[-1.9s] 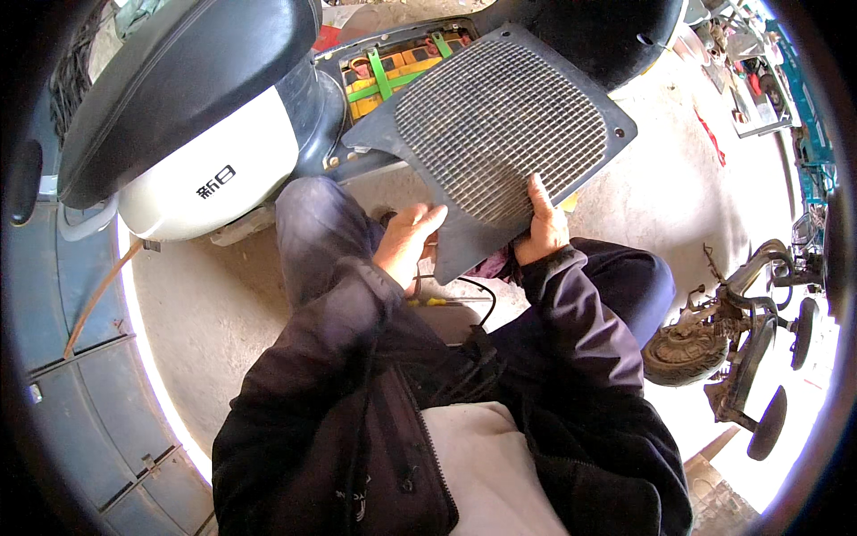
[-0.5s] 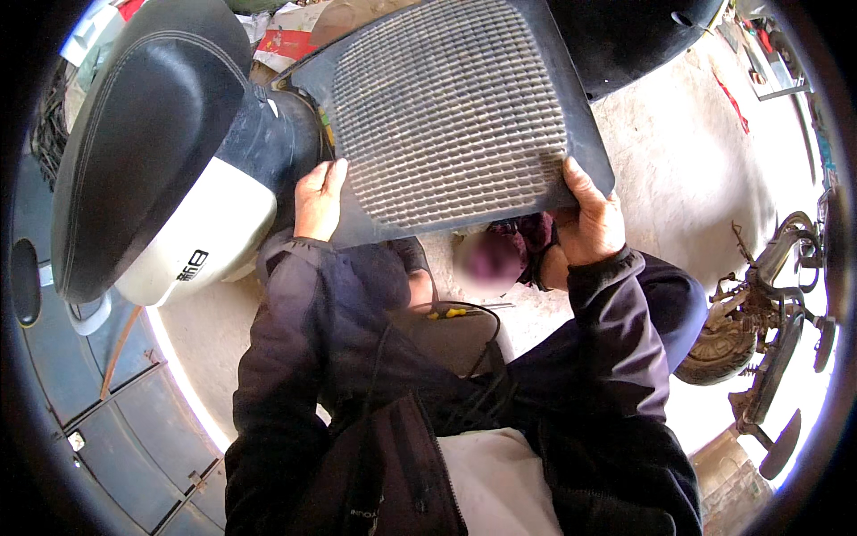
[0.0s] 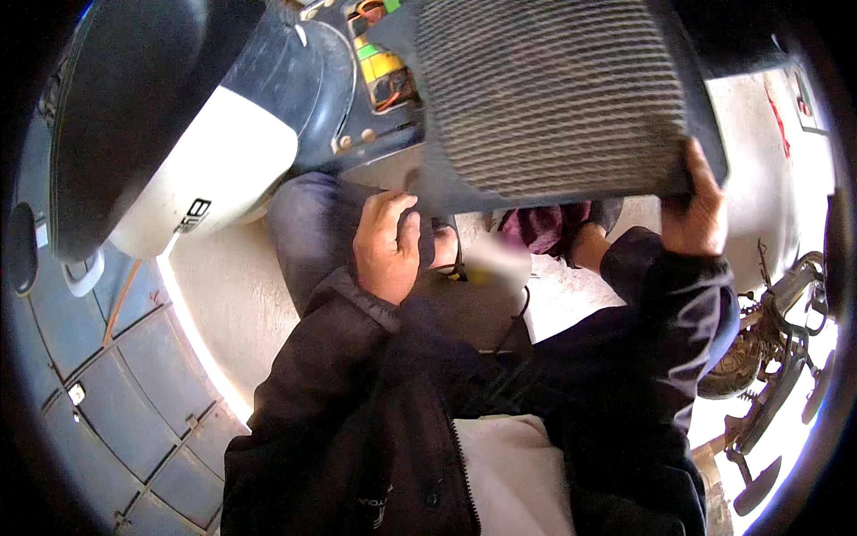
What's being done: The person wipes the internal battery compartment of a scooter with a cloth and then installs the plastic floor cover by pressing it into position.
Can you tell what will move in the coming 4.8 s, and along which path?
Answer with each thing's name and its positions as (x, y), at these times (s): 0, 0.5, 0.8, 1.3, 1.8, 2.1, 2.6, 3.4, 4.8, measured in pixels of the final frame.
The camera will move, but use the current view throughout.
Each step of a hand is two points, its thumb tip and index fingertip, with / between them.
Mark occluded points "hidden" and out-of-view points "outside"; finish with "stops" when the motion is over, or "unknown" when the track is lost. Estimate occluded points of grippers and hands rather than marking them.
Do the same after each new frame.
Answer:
dark plastic floor cover with grid tread: (552, 91) (563, 121) (569, 128) (572, 143) (574, 143) (567, 129) (570, 94) (501, 39) (499, 58)
left hand: (408, 211)/(407, 194) (320, 155)/(329, 137) (322, 141)/(335, 134) (324, 134)/(328, 141) (326, 129)/(328, 135) (338, 139)/(345, 140) (381, 188)/(385, 198) (377, 154)/(399, 164) (403, 178)/(411, 177)
right hand: (692, 149)/(673, 134) (717, 172)/(697, 152) (715, 170)/(694, 152) (716, 177)/(697, 156) (713, 173)/(691, 155) (705, 166)/(683, 148) (709, 155)/(690, 136) (624, 80)/(603, 73) (619, 59)/(601, 52)

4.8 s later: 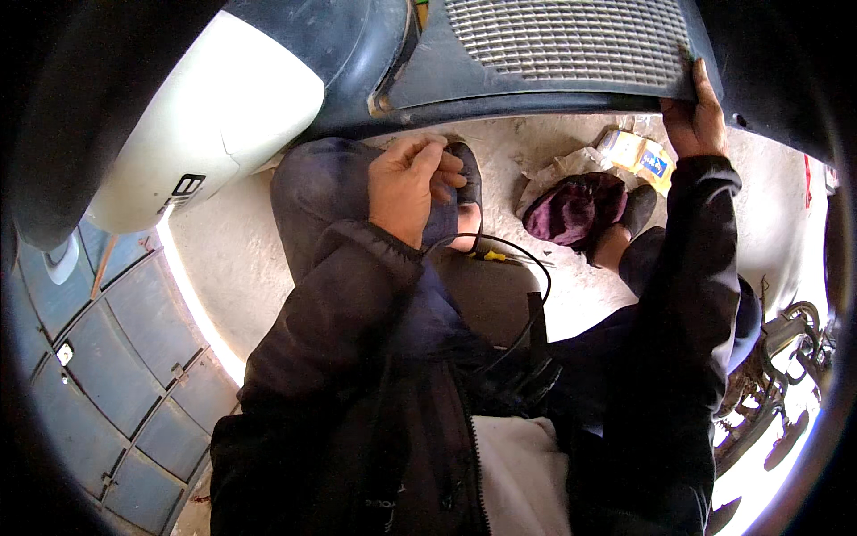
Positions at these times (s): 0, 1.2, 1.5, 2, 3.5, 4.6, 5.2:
dark plastic floor cover with grid tread: (562, 24) (542, 19) (541, 9) outside outside (524, 7) (524, 1)
left hand: (436, 144)/(444, 144) (397, 107)/(415, 119) (394, 105)/(416, 126) (387, 106)/(401, 131) (387, 110)/(397, 142) (406, 104)/(424, 119) (397, 102)/(402, 111)
right hand: (699, 65)/(679, 51) (679, 57)/(659, 48) (674, 54)/(654, 47) (686, 50)/(678, 50) (651, 24)/(667, 18) (645, 75)/(681, 45) (641, 87)/(661, 40)

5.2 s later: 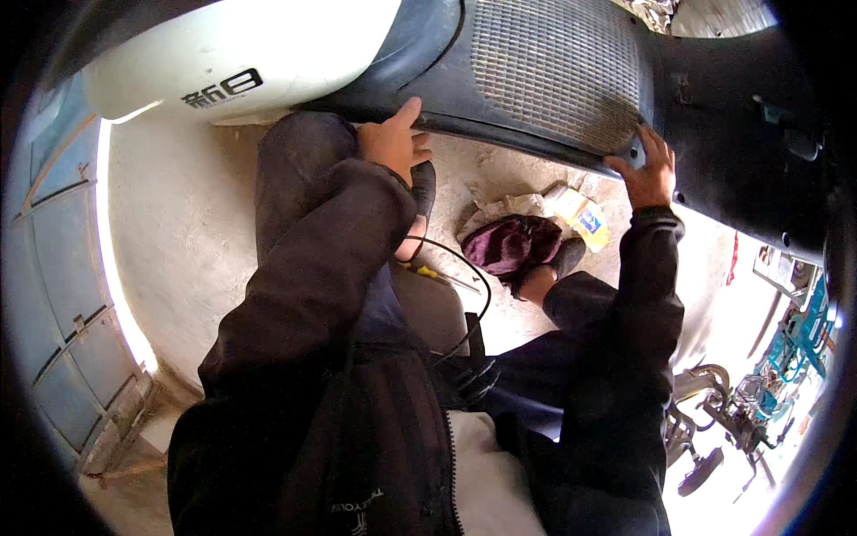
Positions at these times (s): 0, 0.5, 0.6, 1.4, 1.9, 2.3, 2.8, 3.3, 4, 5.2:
dark plastic floor cover with grid tread: (552, 64) (551, 59) (550, 60) (562, 60) (535, 57) (535, 59) (528, 58) (519, 52) (499, 49) (530, 72)
left hand: (416, 103)/(408, 113) (417, 98)/(407, 111) (416, 100)/(408, 112) (401, 99)/(401, 112) (398, 105)/(396, 120) (394, 104)/(395, 117) (385, 106)/(390, 122) (371, 103)/(376, 117) (366, 92)/(369, 106) (414, 134)/(412, 146)
right hand: (610, 157)/(640, 127) (599, 158)/(632, 132) (595, 160)/(627, 134) (706, 73)/(735, 65) (538, 42)/(566, 20) (503, 30)/(539, 6) (506, 0)/outside (459, 9)/outside (546, 30)/(594, 17) (479, 173)/(495, 139)

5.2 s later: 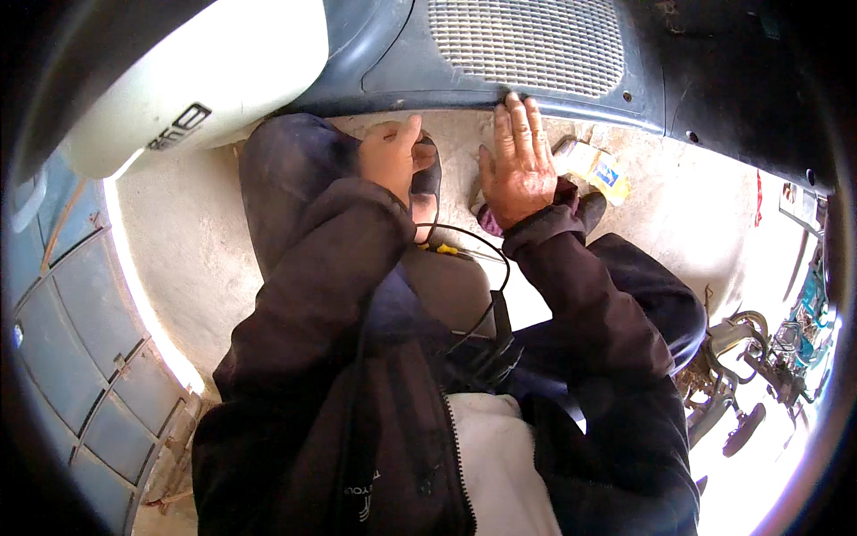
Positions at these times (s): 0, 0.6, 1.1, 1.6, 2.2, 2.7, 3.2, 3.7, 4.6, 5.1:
dark plastic floor cover with grid tread: (525, 33) (525, 27) (517, 5) stops
maroon cloth: (490, 220) (490, 220) (490, 220) (490, 220) (561, 214) (533, 204) (585, 164) (663, 54) (601, 70) (617, 263)
left hand: (416, 119)/(416, 130) (400, 113)/(411, 116) (396, 116)/(409, 117) (462, 107)/(465, 111) (497, 21)/outside (498, 29)/outside (507, 32)/outside (498, 34)/outside (479, 20)/outside outside
right hand: (491, 149)/(502, 110) outside (438, 21)/outside (511, 71)/(537, 45) (524, 198)/(531, 189) (535, 208)/(556, 197) (590, 174)/(589, 168) (622, 43)/(636, 43) (524, 121)/(520, 109) (546, 258)/(545, 253)

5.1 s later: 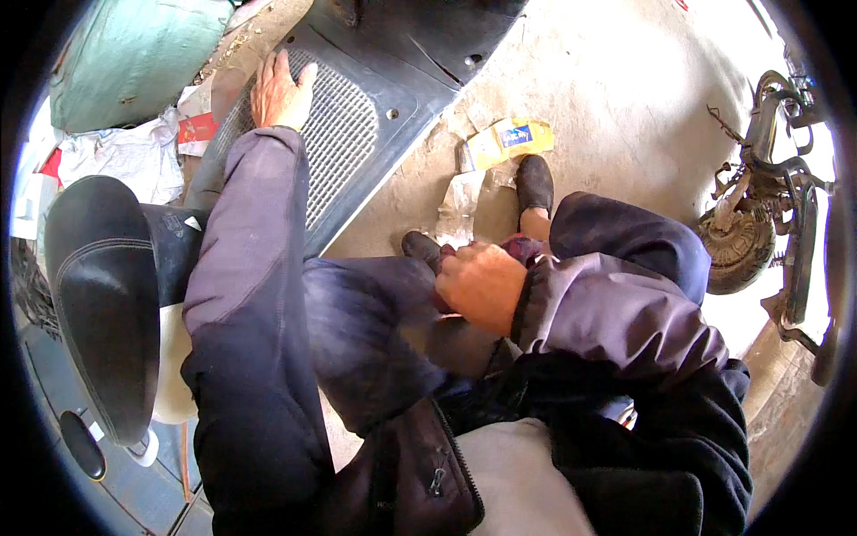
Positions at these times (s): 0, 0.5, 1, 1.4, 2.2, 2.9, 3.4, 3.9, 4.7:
maroon cloth: (506, 255) (472, 251) (337, 211) (307, 113) (195, 108) (240, 109) (190, 185) (272, 84) (428, 262)
left hand: (311, 73)/(282, 58) (310, 94)/(284, 78) (305, 140)/(275, 121) (305, 146)/(278, 121) (306, 140)/(287, 120) (307, 142)/(280, 121) (305, 143)/(279, 122) (310, 139)/(281, 121) (313, 178)/(286, 151)
right hand: (464, 294)/(464, 289) (473, 294)/(472, 285) (346, 150)/(347, 138) (314, 126)/(309, 91) (198, 110)/(192, 105) (253, 91)/(242, 82) (213, 169)/(205, 167) (285, 63)/(278, 58) (469, 251)/(461, 244)

